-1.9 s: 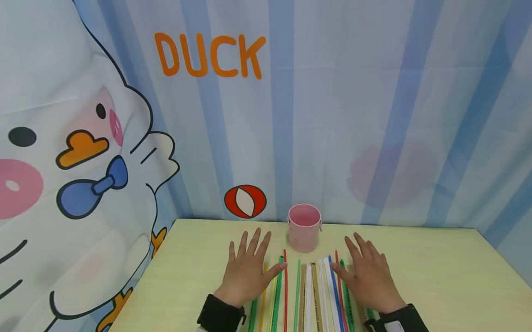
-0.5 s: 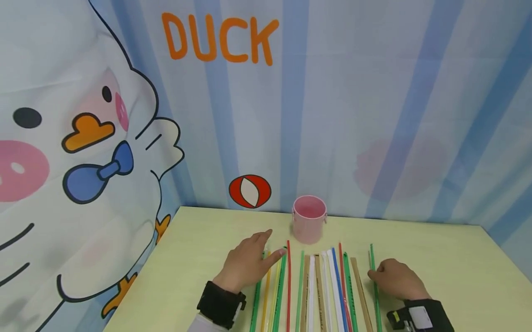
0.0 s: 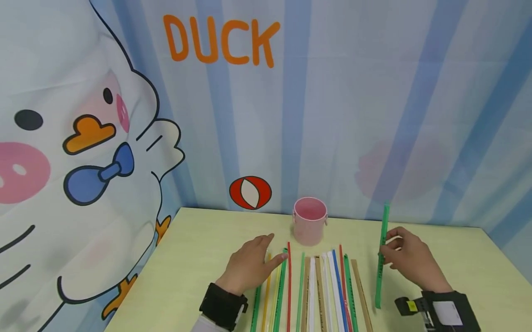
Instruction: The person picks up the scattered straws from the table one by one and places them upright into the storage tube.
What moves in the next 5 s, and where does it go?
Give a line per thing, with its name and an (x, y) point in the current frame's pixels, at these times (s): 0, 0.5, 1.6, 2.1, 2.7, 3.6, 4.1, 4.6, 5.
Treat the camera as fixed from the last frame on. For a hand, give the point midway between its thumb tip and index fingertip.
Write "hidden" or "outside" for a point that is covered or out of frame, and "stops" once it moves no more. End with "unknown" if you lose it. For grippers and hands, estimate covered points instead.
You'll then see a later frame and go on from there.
green wrapped straw: (382, 256) (374, 210) (333, 192) (323, 205) stops
left hand: (279, 239) (278, 240) (275, 239) (273, 240) (265, 244) (258, 266) (258, 277) (258, 274) (254, 270)
right hand: (372, 237) (366, 202) (330, 187) (329, 194) (335, 193) (353, 228) (346, 241) stops

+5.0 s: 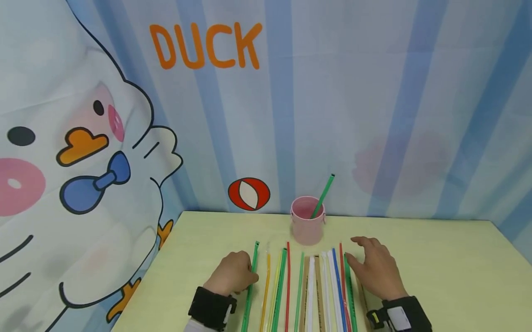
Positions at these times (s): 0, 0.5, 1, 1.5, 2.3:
green wrapped straw: (250, 288) (252, 262) (265, 203) (277, 189) (293, 211)
left hand: (252, 271) (252, 240) (262, 197) (273, 184) (284, 206)

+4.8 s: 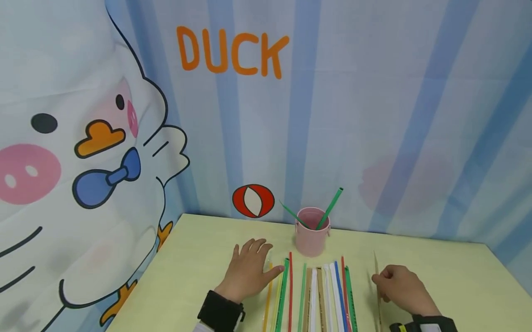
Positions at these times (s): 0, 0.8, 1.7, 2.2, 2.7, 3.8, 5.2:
brown paper-wrapped straw: (378, 294) (371, 203) (327, 217) stops
orange-yellow straw: (269, 299) (269, 299) (269, 299) (269, 299) (269, 299) (269, 293) (281, 212)
right hand: (368, 273) (368, 191) (330, 214) (341, 220) (351, 249) (348, 261) (353, 258)

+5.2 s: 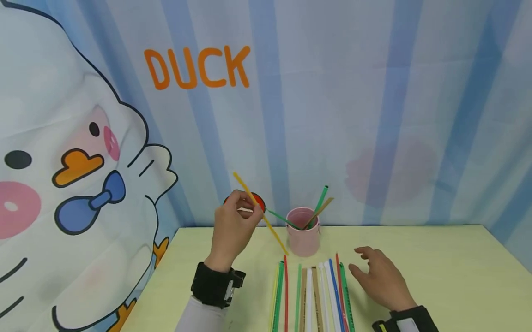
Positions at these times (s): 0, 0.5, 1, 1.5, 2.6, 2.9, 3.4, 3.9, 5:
orange-yellow straw: (260, 213) (266, 208) (276, 215) stops
green wrapped straw: (347, 301) (347, 301) (347, 301) (347, 301) (350, 304) (350, 304) (353, 305) (358, 297) (351, 204)
left hand: (258, 204) (263, 201) (277, 211) (274, 228) (267, 245) (266, 245) (267, 246) stops
right hand: (345, 251) (346, 250) (344, 251) (344, 256) (346, 289) (346, 291) (351, 290) (350, 283) (344, 199)

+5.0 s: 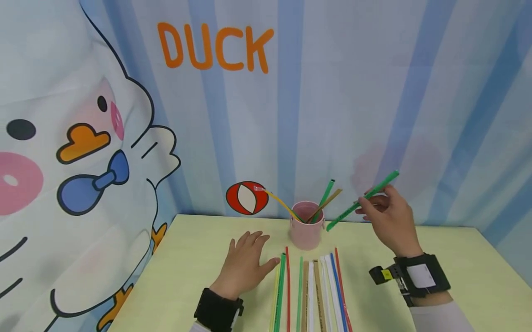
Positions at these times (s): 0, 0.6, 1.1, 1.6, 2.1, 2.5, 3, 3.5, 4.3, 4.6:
green wrapped straw: (363, 200) (324, 205) (325, 216) stops
pale yellow straw: (275, 295) (275, 295) (275, 295) (275, 295) (275, 295) (275, 295) (275, 295) (276, 288) (260, 274) (271, 256)
right hand: (355, 196) (327, 197) (327, 218) (334, 220) (347, 232) (343, 241) (341, 243) stops

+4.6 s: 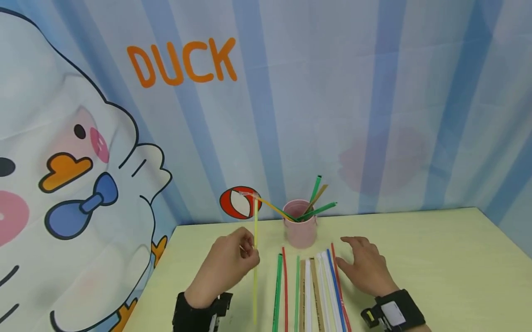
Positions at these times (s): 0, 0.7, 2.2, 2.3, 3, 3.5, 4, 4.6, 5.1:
pale yellow straw: (256, 259) (258, 204) (271, 208) stops
red straw: (341, 288) (341, 288) (341, 288) (341, 288) (341, 288) (343, 287) (348, 288) (359, 275) (366, 219)
left hand: (255, 243) (258, 200) (266, 233) (264, 235) (262, 241) stops
right hand: (334, 242) (333, 241) (331, 244) (332, 244) (333, 263) (336, 272) (341, 276) (348, 259) (353, 212)

